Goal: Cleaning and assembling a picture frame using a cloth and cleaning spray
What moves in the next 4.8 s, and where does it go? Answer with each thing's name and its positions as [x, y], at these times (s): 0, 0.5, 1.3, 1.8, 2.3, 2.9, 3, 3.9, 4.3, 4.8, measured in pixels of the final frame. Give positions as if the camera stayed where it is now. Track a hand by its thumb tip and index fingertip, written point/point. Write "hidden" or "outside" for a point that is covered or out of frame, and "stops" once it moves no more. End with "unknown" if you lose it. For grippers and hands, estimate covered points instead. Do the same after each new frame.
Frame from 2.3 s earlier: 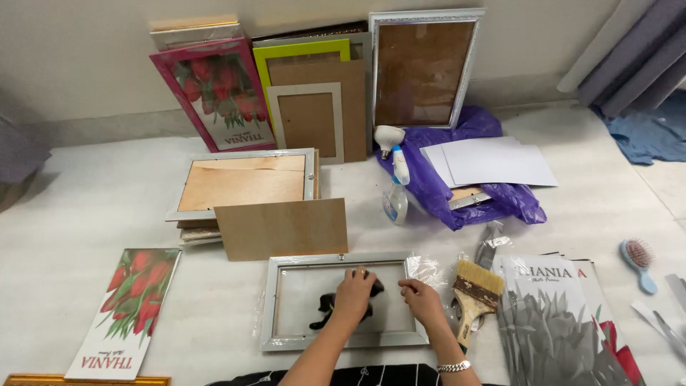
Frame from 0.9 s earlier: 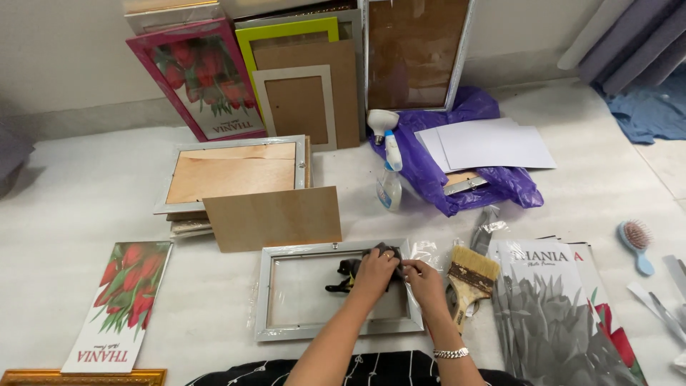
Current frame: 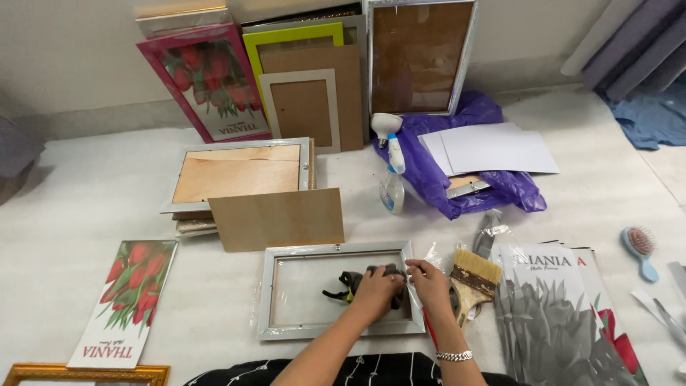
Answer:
dark cleaning cloth: [367, 286] [369, 267] [370, 297] [358, 307] [353, 277] [342, 290] [343, 280] [326, 301] [317, 287] [305, 331]
left hand: [391, 294]/[400, 289] [393, 263]/[397, 265] [393, 299]/[400, 292] [376, 310]/[386, 305] [366, 273]/[377, 265] [356, 284]/[366, 277] [356, 274]/[365, 264] [339, 295]/[348, 287] [327, 280]/[337, 270] [315, 319]/[322, 312]
right hand: [415, 271]/[406, 264] [414, 271]/[405, 267] [416, 274]/[407, 269] [415, 274]/[407, 269] [412, 277]/[405, 273] [403, 289]/[400, 285] stops

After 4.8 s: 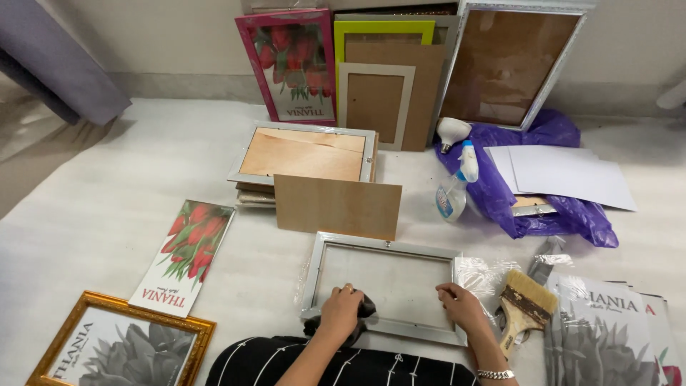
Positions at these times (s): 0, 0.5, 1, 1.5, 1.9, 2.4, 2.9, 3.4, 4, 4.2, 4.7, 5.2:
dark cleaning cloth: [340, 316] [331, 291] [328, 271] [329, 301] [332, 271] [328, 287] [346, 305] [365, 288] [385, 276] [390, 312] [405, 284] [414, 280]
left hand: [351, 308]/[358, 302] [344, 285]/[345, 276] [337, 257]/[337, 250] [336, 289]/[332, 282] [338, 257]/[335, 249] [340, 279]/[340, 265] [362, 306]/[366, 293] [380, 288]/[387, 271] [403, 272]/[408, 261] [410, 319]/[417, 310] [423, 279]/[428, 271] [434, 273]/[436, 267]
right hand: [441, 295]/[437, 292] [443, 297]/[438, 293] [442, 299]/[438, 295] [440, 297]/[436, 294] [442, 298]/[438, 294] [438, 297]/[435, 292] [439, 297]/[435, 292] [440, 295]/[437, 292] [443, 294]/[438, 289] [446, 292]/[441, 287] [452, 291]/[447, 287] [467, 283]/[459, 277]

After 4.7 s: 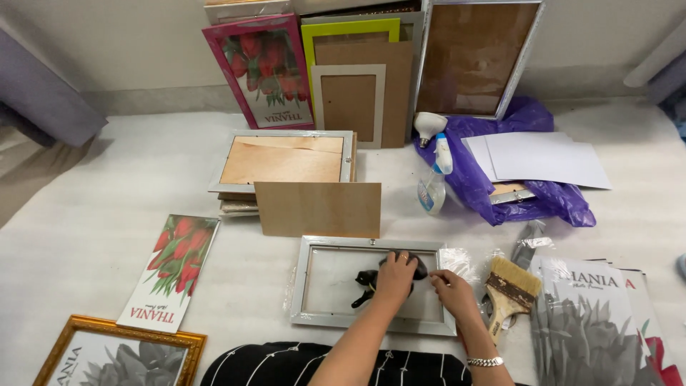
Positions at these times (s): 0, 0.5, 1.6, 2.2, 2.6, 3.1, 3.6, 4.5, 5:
dark cleaning cloth: [390, 278] [399, 273] [372, 291] [418, 289] [328, 283] [422, 287] [327, 276] [357, 286] [356, 284]
left hand: [407, 271]/[411, 262] [417, 264]/[419, 258] [301, 299]/[285, 282] [295, 303]/[291, 281] [291, 303]/[291, 281] [294, 302]/[290, 281] [295, 307]/[292, 280] stops
right hand: [435, 280]/[431, 276] [448, 271]/[441, 266] [357, 295]/[368, 270] [412, 282]/[419, 269] [317, 276]/[317, 261] [410, 276]/[421, 268] [312, 269]/[311, 258] [346, 271]/[354, 260] [342, 273]/[341, 258]

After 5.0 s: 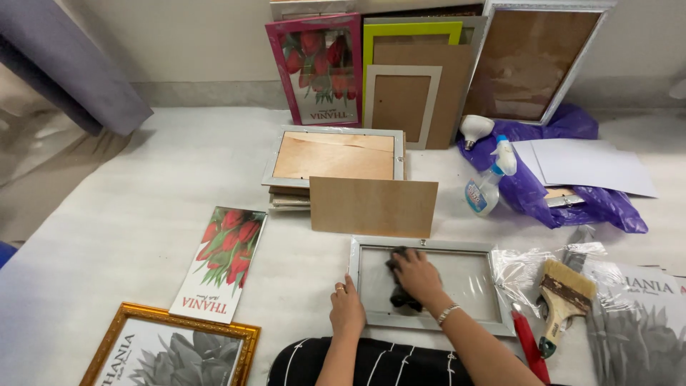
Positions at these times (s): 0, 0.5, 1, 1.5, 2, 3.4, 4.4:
dark cleaning cloth: [409, 280] [437, 282] [419, 291] [421, 289] [419, 290] [473, 286] [470, 293]
left hand: [351, 302]/[346, 277] [354, 302]/[347, 276] [352, 302]/[347, 276] [354, 302]/[346, 277] [354, 301]/[346, 275] [353, 301]/[348, 274] [346, 283]/[318, 279]
right hand: [397, 269]/[395, 254] [427, 266]/[438, 256] [393, 267]/[409, 268] [392, 261]/[390, 251] [386, 255]/[391, 254] [465, 278]/[476, 263] [478, 294]/[462, 276]

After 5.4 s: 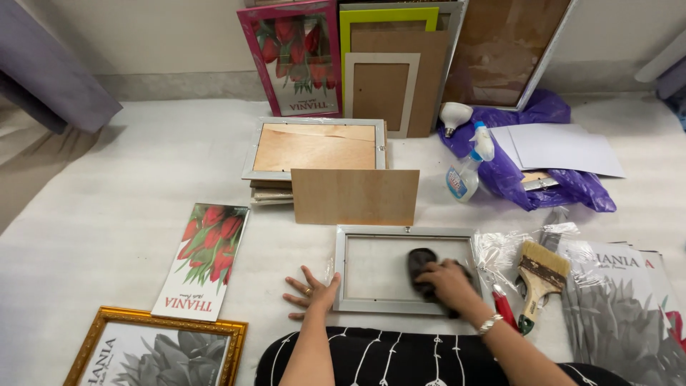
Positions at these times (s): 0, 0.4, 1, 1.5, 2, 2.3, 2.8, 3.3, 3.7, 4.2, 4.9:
dark cleaning cloth: [438, 279] [374, 277] [377, 274] [436, 279] [442, 275] [454, 274] [454, 280] [428, 281] [404, 272] [382, 269] [376, 265]
right hand: [439, 282]/[419, 280] [365, 284]/[356, 287] [372, 281]/[366, 286] [428, 286]/[420, 292] [439, 282]/[431, 287] [450, 280]/[441, 285] [443, 289]/[437, 290] [422, 288]/[405, 279] [392, 283]/[377, 269] [373, 272]/[360, 255] [363, 262]/[354, 252]

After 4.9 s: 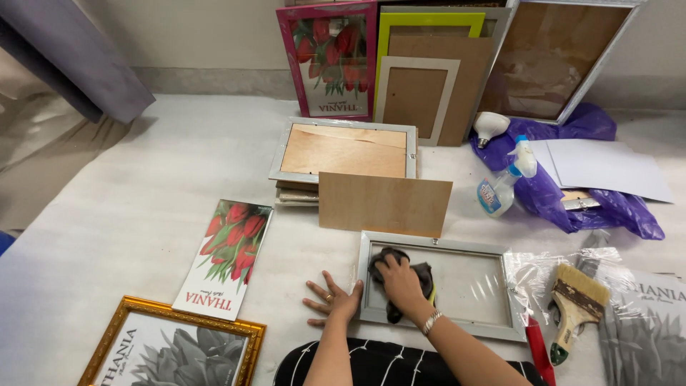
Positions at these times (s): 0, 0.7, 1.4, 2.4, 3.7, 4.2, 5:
dark cleaning cloth: [401, 280] [407, 278] [483, 310] [488, 313] [392, 281] [481, 295] [443, 297]
right hand: [387, 276]/[379, 264] [395, 269]/[389, 255] [477, 301]/[477, 302] [485, 295]/[480, 284] [380, 270]/[374, 259] [481, 277]/[488, 266] [437, 288]/[436, 265]

